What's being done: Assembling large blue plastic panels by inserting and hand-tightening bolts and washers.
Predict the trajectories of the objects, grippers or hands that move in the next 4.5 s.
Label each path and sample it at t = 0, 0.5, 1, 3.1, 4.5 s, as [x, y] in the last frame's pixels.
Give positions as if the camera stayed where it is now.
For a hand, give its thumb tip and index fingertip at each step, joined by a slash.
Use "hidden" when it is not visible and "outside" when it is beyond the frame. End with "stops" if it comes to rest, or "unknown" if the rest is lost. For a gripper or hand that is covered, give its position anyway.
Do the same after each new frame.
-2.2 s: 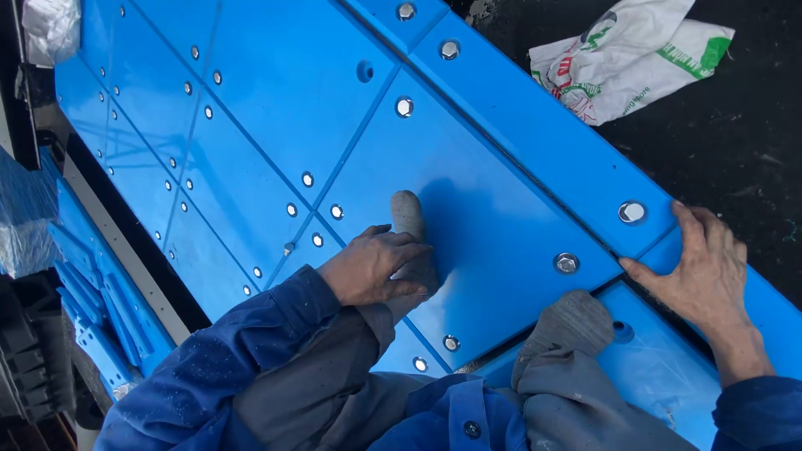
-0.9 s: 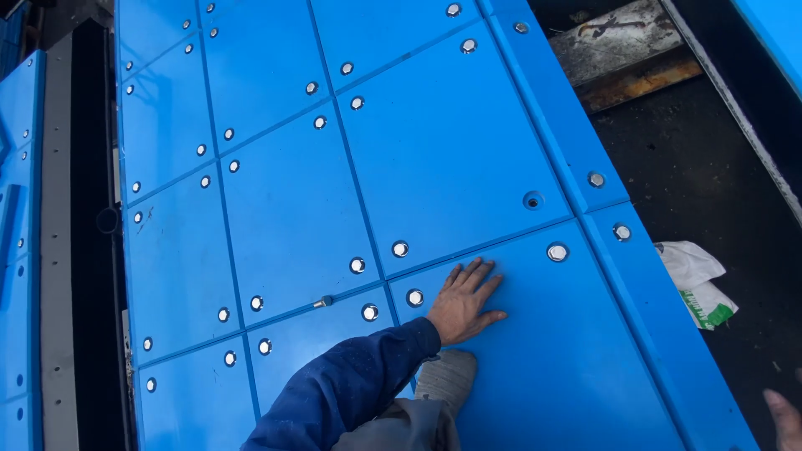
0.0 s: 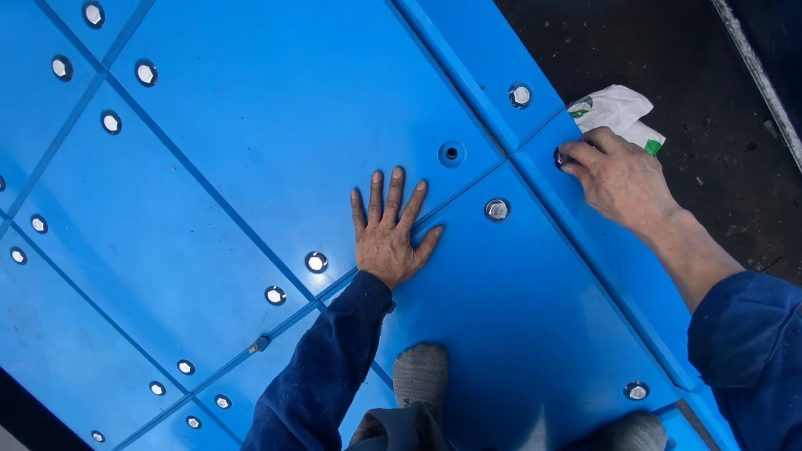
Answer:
silver hex bolt: [561, 157] [559, 161] hidden [699, 362] [699, 362]
right hand: [567, 169]/[567, 150] [568, 168]/[569, 150] [509, 165]/[555, 87] outside unknown

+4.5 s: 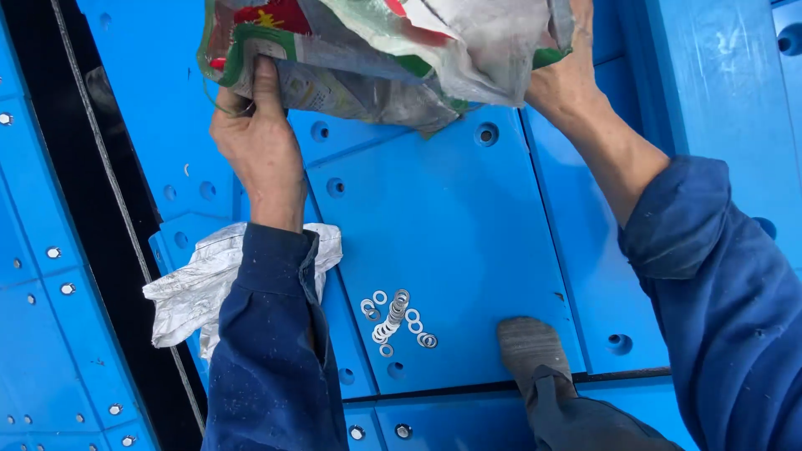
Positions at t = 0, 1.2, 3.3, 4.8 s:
printed woven sack: [388, 56] [353, 61] stops
crumpled white sack: [213, 286] [213, 286] [213, 286] [250, 281]
left hand: [255, 66]/[252, 48] [491, 310]/[462, 274] [322, 367]/[285, 367] [268, 324]/[222, 326]

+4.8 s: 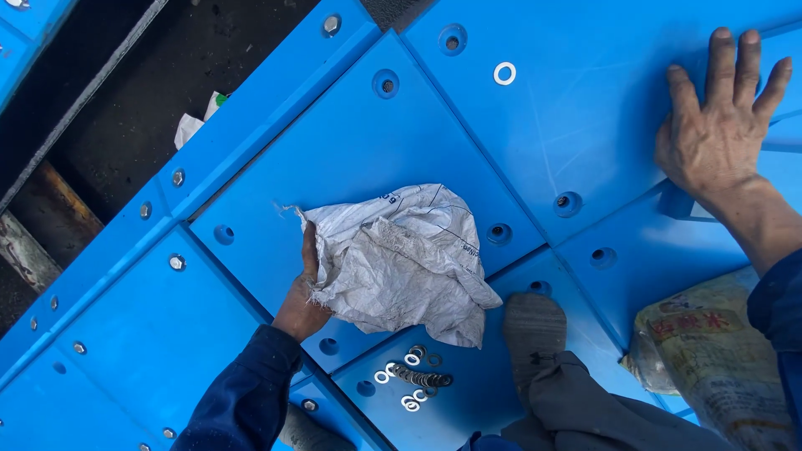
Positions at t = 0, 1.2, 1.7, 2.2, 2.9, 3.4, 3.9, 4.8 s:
crumpled white sack: [399, 263] [391, 262] [523, 215] [600, 130] stops
large blue plastic panel: [363, 169] [363, 169] [363, 169] [363, 169] [390, 213] [345, 250] [334, 260] [341, 223]
left hand: [352, 290]/[309, 225] [335, 306]/[344, 289] [484, 293]/[486, 284] [407, 219]/[406, 191] [291, 439]/[250, 434] [330, 342]/[266, 343] [317, 342]/[254, 349] [317, 337]/[252, 341]
right hand: [659, 117]/[657, 75] [428, 237]/[427, 232] [635, 134]/[621, 135] unknown

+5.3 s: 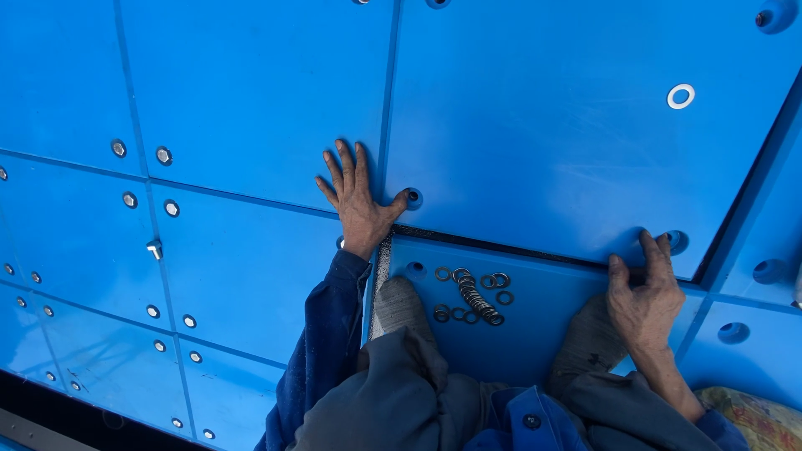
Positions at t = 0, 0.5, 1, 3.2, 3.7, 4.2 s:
printed woven sack: [758, 421] [758, 421] [758, 421] hidden hidden outside
left hand: [409, 196]/[359, 149] [444, 268]/[439, 243] [468, 335]/[466, 276] [490, 243]/[493, 197] stops
right hand: [615, 261]/[649, 238] [549, 296]/[555, 275] [491, 347]/[473, 291] unknown

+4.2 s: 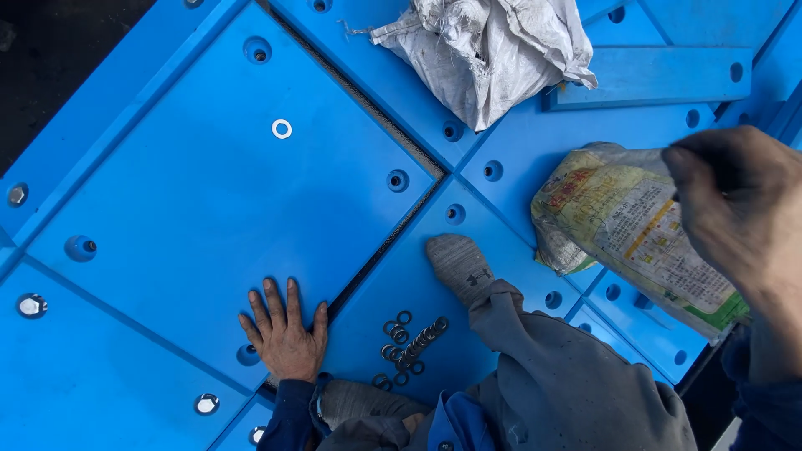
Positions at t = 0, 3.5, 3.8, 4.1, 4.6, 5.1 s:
flat steel washer: hidden [264, 345] [250, 346] stops
handful of hex bolts: hidden hidden [449, 180] [406, 230] [324, 331] [303, 370]
silver hex bolt: hidden hidden hidden hidden [315, 327] [259, 349]
left hand: [323, 303]/[289, 279] [251, 356]/[251, 349] [243, 366]/[237, 361] [242, 367]/[235, 360] [297, 324]/[330, 306] [314, 352]/[330, 343]

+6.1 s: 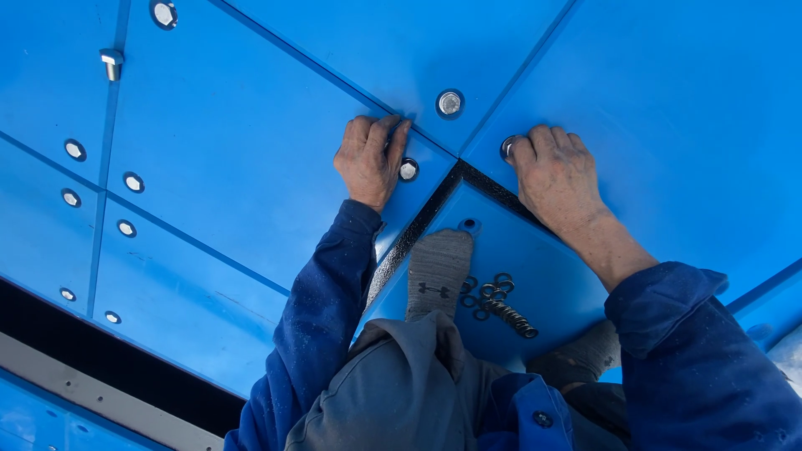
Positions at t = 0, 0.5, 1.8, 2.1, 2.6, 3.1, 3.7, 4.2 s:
handful of hex bolts: hidden hidden [381, 144] [379, 144] [394, 144] [470, 155] [462, 169] [490, 167]
left hand: [410, 124]/[397, 122] [401, 122]/[390, 123] [401, 116]/[392, 120] [399, 116]/[391, 121] [374, 109]/[403, 121] [457, 137]/[486, 120] [452, 144]/[483, 137] [492, 146]/[505, 144]
right hand: [513, 160]/[524, 154] [500, 159]/[520, 151] [524, 155]/[514, 143] [502, 160]/[522, 144] [507, 160]/[513, 147] [509, 161]/[521, 149] [774, 172]/outside outside

